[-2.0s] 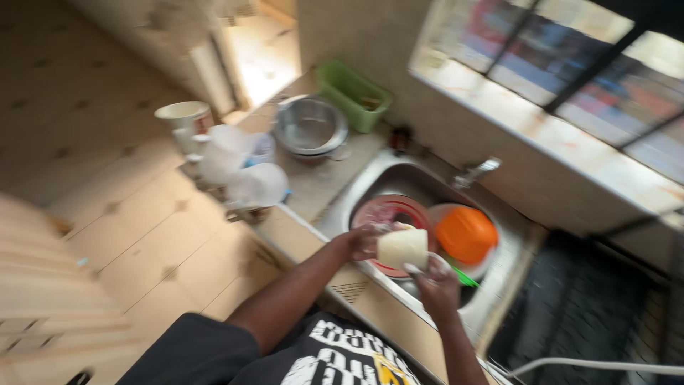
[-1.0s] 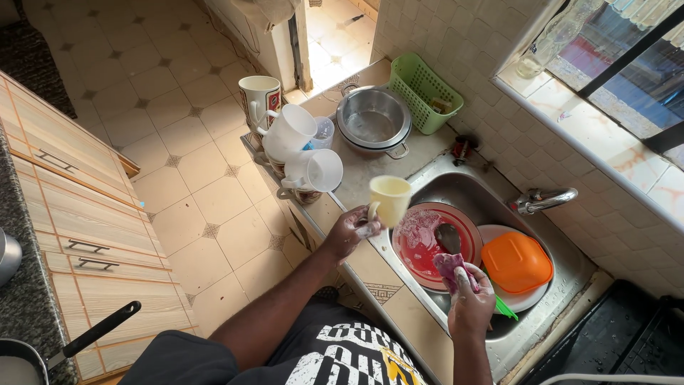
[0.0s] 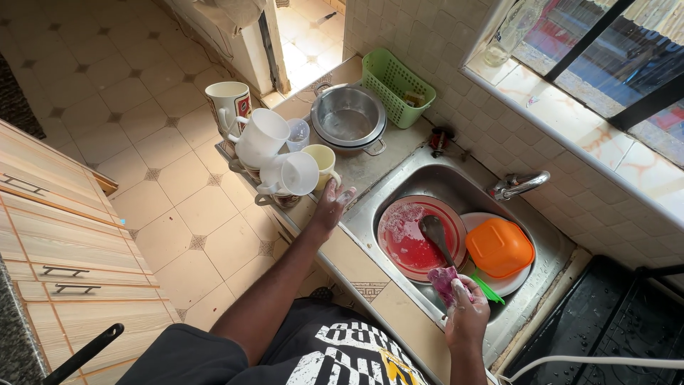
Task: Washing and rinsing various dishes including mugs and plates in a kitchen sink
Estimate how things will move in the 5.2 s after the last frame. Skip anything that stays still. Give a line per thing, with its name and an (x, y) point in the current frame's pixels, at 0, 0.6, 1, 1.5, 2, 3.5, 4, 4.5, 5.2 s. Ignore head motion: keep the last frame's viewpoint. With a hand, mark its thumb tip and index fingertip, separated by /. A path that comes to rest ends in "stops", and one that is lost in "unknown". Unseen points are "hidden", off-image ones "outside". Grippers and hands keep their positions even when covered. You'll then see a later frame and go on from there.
pink scouring cloth: (444, 281) (454, 283) (471, 294) (449, 306) (432, 305) (433, 297) stops
left hand: (353, 190)/(340, 174) (367, 206)/(365, 200) (412, 224)/(406, 215) (432, 208)/(422, 197) (425, 211)/(415, 199) (411, 209)/(410, 205) stops
right hand: (455, 280)/(460, 277) (466, 280)/(470, 277) (483, 295)/(488, 294) (448, 285)/(448, 283) (434, 282)/(433, 282) (441, 276)/(443, 288) (444, 276)/(446, 284) stops

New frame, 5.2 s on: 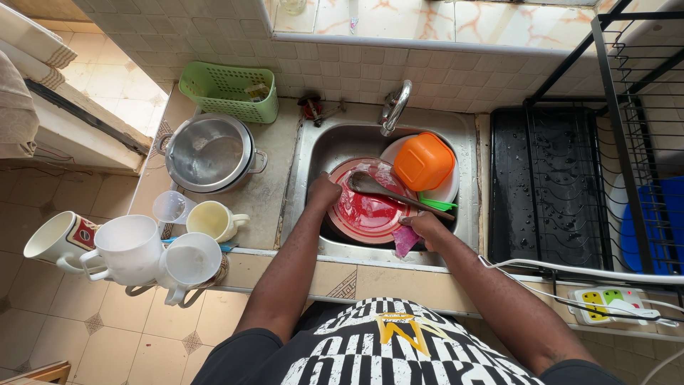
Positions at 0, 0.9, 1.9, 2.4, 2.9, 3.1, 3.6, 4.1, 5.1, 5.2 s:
pink scouring cloth: (405, 241) (407, 240) (405, 237) (432, 227) (547, 157) (428, 156) (355, 193) (344, 202) (338, 203) (350, 210)
red plate with a pale rim: (370, 201) (370, 203) (357, 194) (367, 191) (370, 199) (370, 198) (370, 194) (361, 191) (377, 193) (377, 192)
left hand: (336, 188)/(330, 181) (336, 189)/(334, 181) (331, 204)/(317, 182) (328, 217)/(330, 212) (338, 217)/(343, 212) (340, 218)/(344, 207) (335, 221)/(336, 209) (335, 213)/(336, 195) (344, 220)/(338, 201) (346, 224)/(336, 199)
right hand: (399, 217)/(405, 220) (398, 218)/(402, 222) (394, 218)/(391, 203) (433, 208)/(437, 207) (527, 173)/(533, 176) (399, 181)/(400, 183) (365, 227)/(363, 219) (342, 218)/(341, 204) (344, 227)/(344, 214) (357, 231)/(356, 218)

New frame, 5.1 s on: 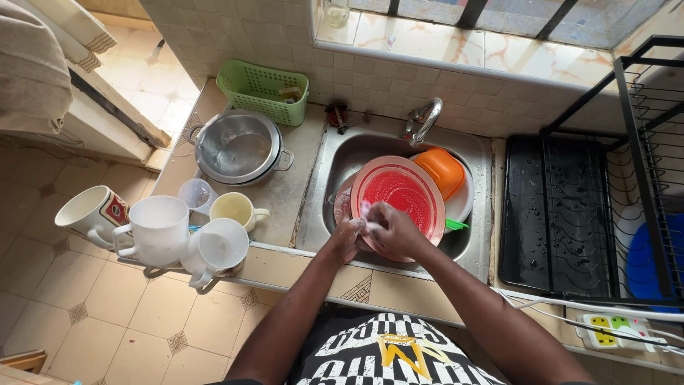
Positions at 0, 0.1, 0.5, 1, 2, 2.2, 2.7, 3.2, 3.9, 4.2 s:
pink scouring cloth: (367, 211) (377, 219) (406, 181) (398, 213) (363, 180) (379, 163) (379, 164) (369, 168) (354, 222) (361, 233)
red plate with a pale rim: (398, 206) (398, 205) (397, 205) (399, 209) (406, 214) (409, 218) (406, 216) (408, 211) (399, 198) (399, 196)
left hand: (364, 229)/(358, 210) (366, 233)/(356, 208) (365, 233)/(356, 206) (370, 230)/(362, 194) (363, 231)/(363, 209) (365, 231)/(364, 206) (366, 234)/(366, 206) (363, 233)/(365, 216) (344, 200)/(369, 207) (354, 199)/(371, 197)
right hand: (370, 234)/(371, 222) (382, 240)/(382, 227) (399, 196)/(404, 187) (397, 228)/(398, 220) (364, 197)/(367, 188) (377, 179)/(381, 172) (378, 179)/(380, 172) (366, 186)/(370, 179) (352, 228)/(351, 221) (374, 248)/(372, 239)

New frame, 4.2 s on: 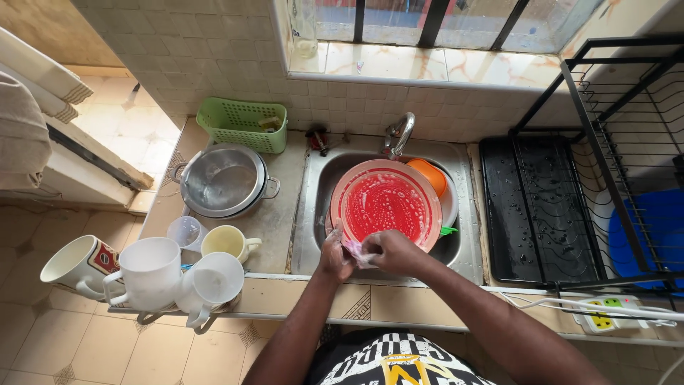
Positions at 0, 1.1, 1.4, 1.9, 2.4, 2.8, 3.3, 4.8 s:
pink scouring cloth: (354, 250) (411, 207) (408, 182) (347, 195) (334, 223) (341, 236) (376, 258) (358, 184)
red plate with a pale rim: (386, 210) (385, 216) (391, 220) (401, 229) (398, 227) (393, 219) (385, 216) (400, 223)
left hand: (343, 217)/(359, 214) (343, 220)/(340, 212) (347, 223)/(342, 217) (354, 221)/(359, 219) (352, 212)/(356, 213) (333, 214)/(365, 215) (338, 215)/(347, 217) (362, 220)/(365, 220)
right hand: (368, 263)/(365, 255) (419, 217)/(416, 212) (417, 193)/(412, 188) (358, 207)/(355, 203) (343, 234)/(346, 228) (348, 250)/(348, 245) (391, 270)/(386, 265) (363, 201)/(362, 193)

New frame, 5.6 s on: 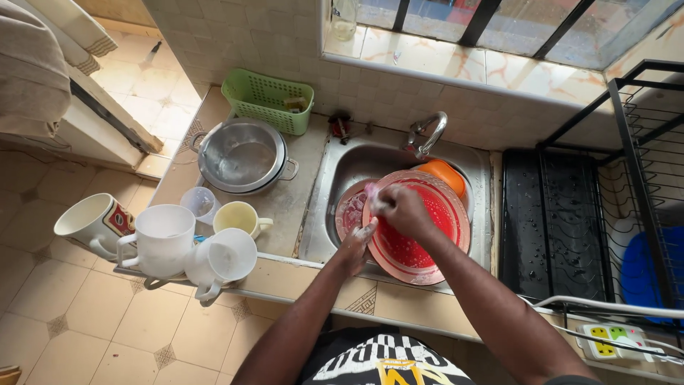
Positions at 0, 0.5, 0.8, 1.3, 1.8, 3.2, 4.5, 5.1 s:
pink scouring cloth: (372, 194) (370, 197) (378, 192) (378, 197) (393, 191) (447, 205) (385, 253) (380, 223)
right hand: (378, 209)/(376, 201) (376, 214)/(376, 205) (378, 210)/(379, 202) (382, 214)/(383, 205) (394, 205)/(397, 201) (440, 221)/(446, 209) (395, 269)/(387, 256) (384, 235)/(381, 224)

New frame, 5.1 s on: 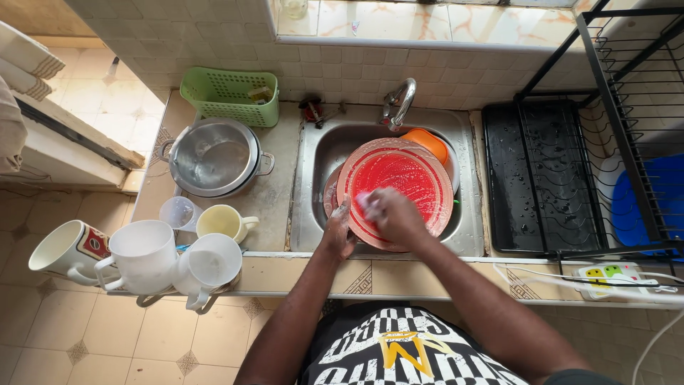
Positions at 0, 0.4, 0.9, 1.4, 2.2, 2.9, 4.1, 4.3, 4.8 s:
pink scouring cloth: (364, 202) (405, 189) (358, 214) (416, 157) (344, 201) (394, 222) (354, 171) (346, 191) (365, 228)
red plate with a pale rim: (394, 194) (390, 193) (394, 191) (399, 202) (403, 203) (392, 193) (402, 206) (405, 203) (400, 194)
right hand: (370, 214)/(367, 203) (410, 200)/(408, 191) (367, 226)/(363, 218) (418, 169)/(420, 157) (349, 209)/(351, 205) (408, 232)/(398, 224) (357, 185)/(358, 176) (353, 199)/(354, 199) (372, 235)/(372, 231)

